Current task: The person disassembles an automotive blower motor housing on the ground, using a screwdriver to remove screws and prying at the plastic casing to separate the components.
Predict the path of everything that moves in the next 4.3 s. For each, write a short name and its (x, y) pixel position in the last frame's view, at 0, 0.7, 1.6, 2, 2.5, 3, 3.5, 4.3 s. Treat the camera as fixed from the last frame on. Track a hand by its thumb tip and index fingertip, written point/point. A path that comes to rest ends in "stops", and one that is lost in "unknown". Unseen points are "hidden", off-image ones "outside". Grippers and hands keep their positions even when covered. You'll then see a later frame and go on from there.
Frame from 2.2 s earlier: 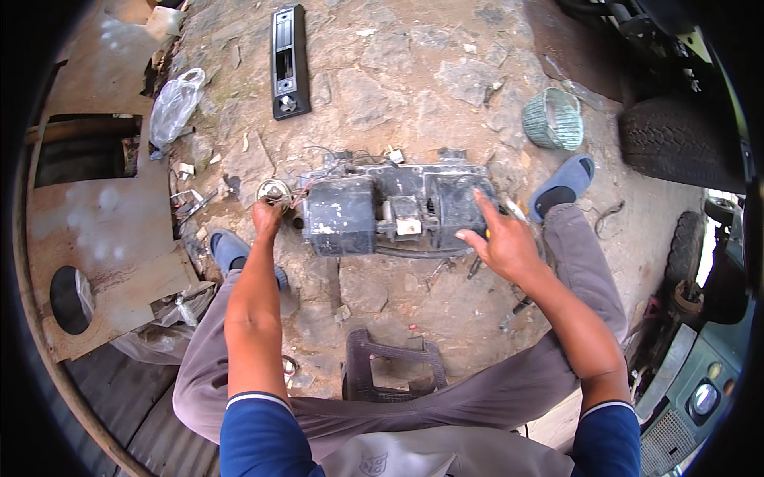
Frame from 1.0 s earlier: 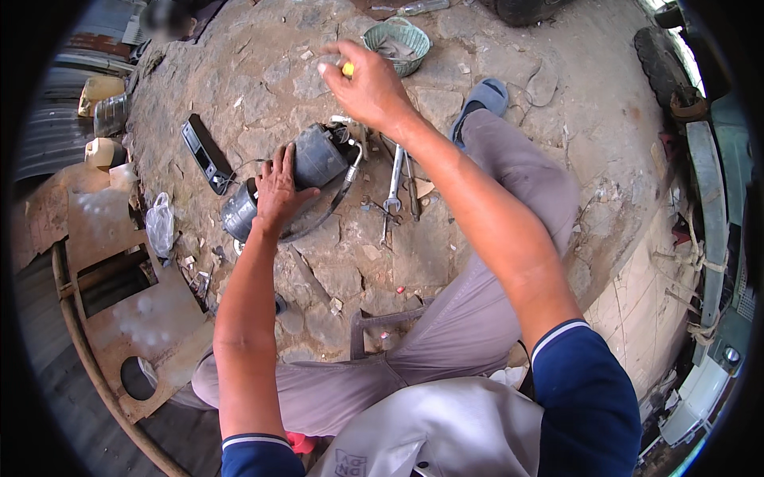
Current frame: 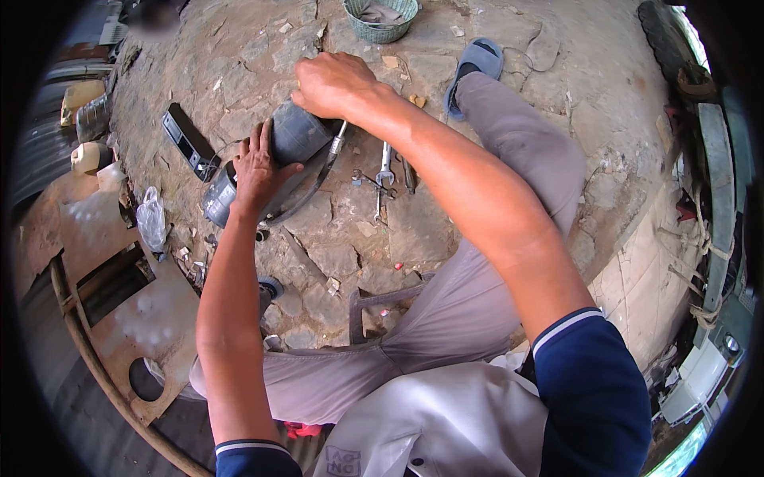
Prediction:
right hand: (309, 90)/(312, 88) (295, 101)/(309, 84) (308, 100)/(308, 94) (310, 110)/(292, 104) (314, 108)/(304, 104) stops

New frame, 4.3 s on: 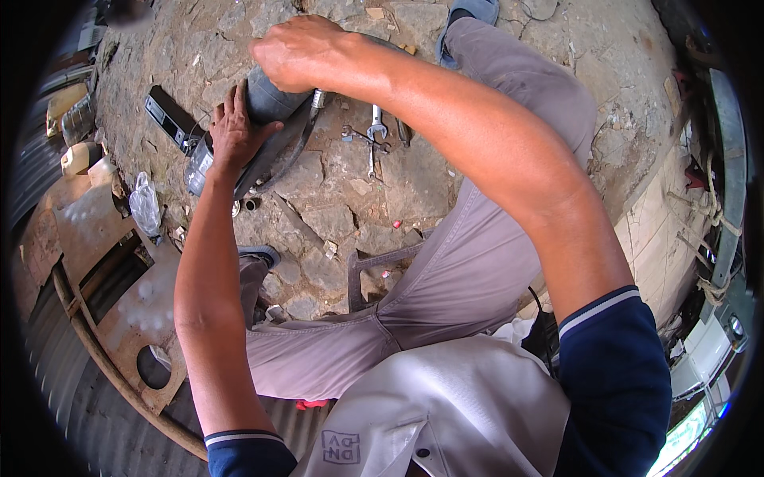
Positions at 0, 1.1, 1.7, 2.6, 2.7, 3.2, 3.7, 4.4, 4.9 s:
left hand: (276, 125)/(242, 80) (278, 126)/(242, 80) (280, 125)/(243, 79) (279, 125)/(243, 79) (278, 125)/(242, 79) (283, 124)/(245, 80) (282, 117)/(245, 81) (286, 108)/(255, 73) (286, 108)/(254, 72)
right hand: (283, 60)/(272, 56) (291, 54)/(274, 49) (272, 50)/(255, 40) (257, 64)/(259, 49) (251, 55)/(259, 43) (258, 57)/(252, 51) (269, 39)/(251, 26) (257, 69)/(261, 53) (273, 51)/(262, 46)

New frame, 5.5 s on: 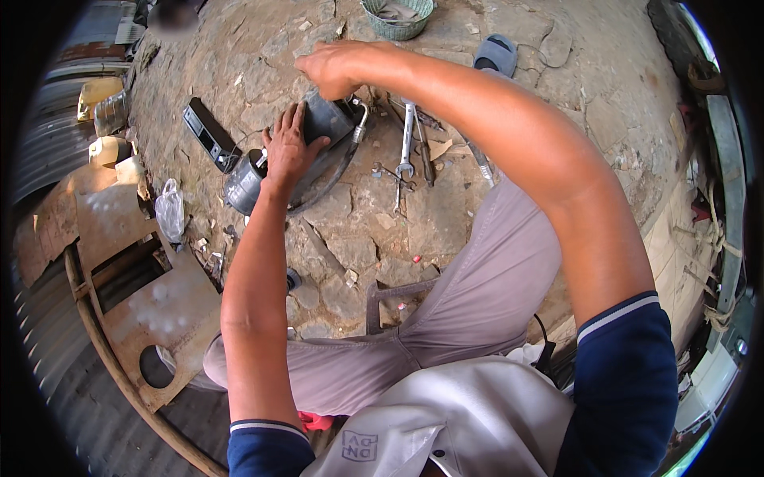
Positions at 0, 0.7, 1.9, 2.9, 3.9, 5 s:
left hand: (326, 141)/(300, 103) (326, 141)/(300, 103) (335, 97)/(329, 86) (339, 100)/(326, 87) (341, 100)/(328, 85) (335, 100)/(324, 89)
right hand: (323, 86)/(320, 79) (310, 86)/(324, 71) (309, 94)/(311, 86) (300, 88)/(306, 82) (308, 99)/(295, 85) (301, 93)/(289, 79)

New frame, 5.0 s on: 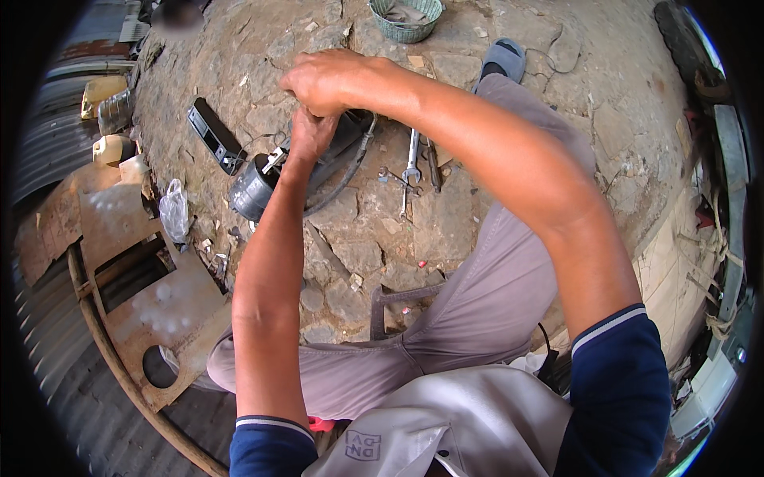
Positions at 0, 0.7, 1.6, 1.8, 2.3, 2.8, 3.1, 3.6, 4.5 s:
yellow and black screwdriver: hidden (316, 97) (315, 100) (285, 103) (266, 134) (279, 132) (281, 132) stops
left hand: (342, 105)/(331, 93) (349, 102)/(333, 108) (338, 92)/(326, 109) (309, 82)/(303, 103) (271, 113)/(286, 123) (288, 114)/(293, 131) (293, 112)/(298, 133) (296, 113)/(298, 133) (300, 113)/(301, 127)
right hand: (308, 100)/(295, 84) (363, 132)/(368, 125) (368, 128)/(366, 129) (369, 128)/(366, 129) (366, 125)/(365, 125) (369, 121)/(371, 124) (370, 122)/(373, 124) (369, 120)/(371, 122) (369, 119)/(371, 118)

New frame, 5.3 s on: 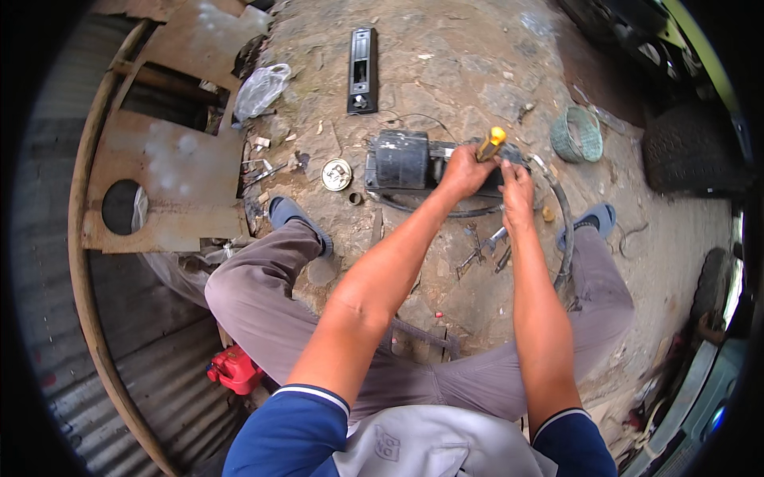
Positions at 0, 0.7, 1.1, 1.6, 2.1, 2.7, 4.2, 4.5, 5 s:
black blower motor housing with hoses: (444, 167) (444, 167) (444, 167) (444, 167) (444, 167) (444, 167) (442, 148) stops
yellow and black screwdriver: (488, 148) (484, 180) (545, 183) (548, 197) (530, 204) (520, 206) (477, 95) (441, 83) (448, 81)
left hand: (498, 160)/(492, 158) (488, 202)/(482, 199) (467, 249)/(459, 251) (356, 223)/(351, 227) (342, 190)/(338, 193) (325, 149)/(325, 152) (417, 148)/(423, 98) stops
right hand: (506, 160)/(499, 166) (479, 181)/(479, 177) (550, 169)/(545, 167) (547, 184)/(548, 180) (528, 197)/(531, 188) (516, 198)/(519, 195) (463, 84)/(481, 76) (426, 89)/(444, 74) (438, 83)/(453, 68)

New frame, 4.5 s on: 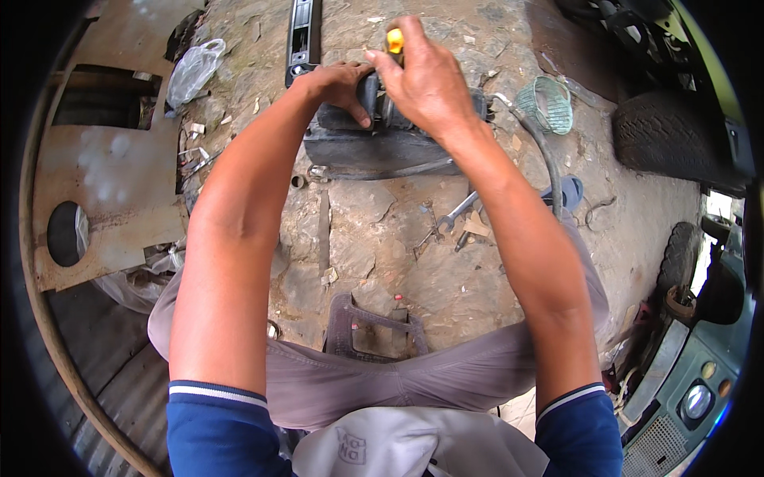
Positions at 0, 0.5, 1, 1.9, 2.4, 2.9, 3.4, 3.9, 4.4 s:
yellow and black screwdriver: (394, 50) (403, 46) (398, 49) (386, 55) (379, 59) hidden hidden hidden hidden
right hand: (374, 57)/(398, 38) (390, 49)/(409, 30) (393, 48)/(408, 29) (362, 59)/(390, 39) (362, 62)/(394, 47) (382, 70)/(401, 62) (366, 67)/(397, 53) (369, 74)/(388, 56) (387, 89)/(384, 54)

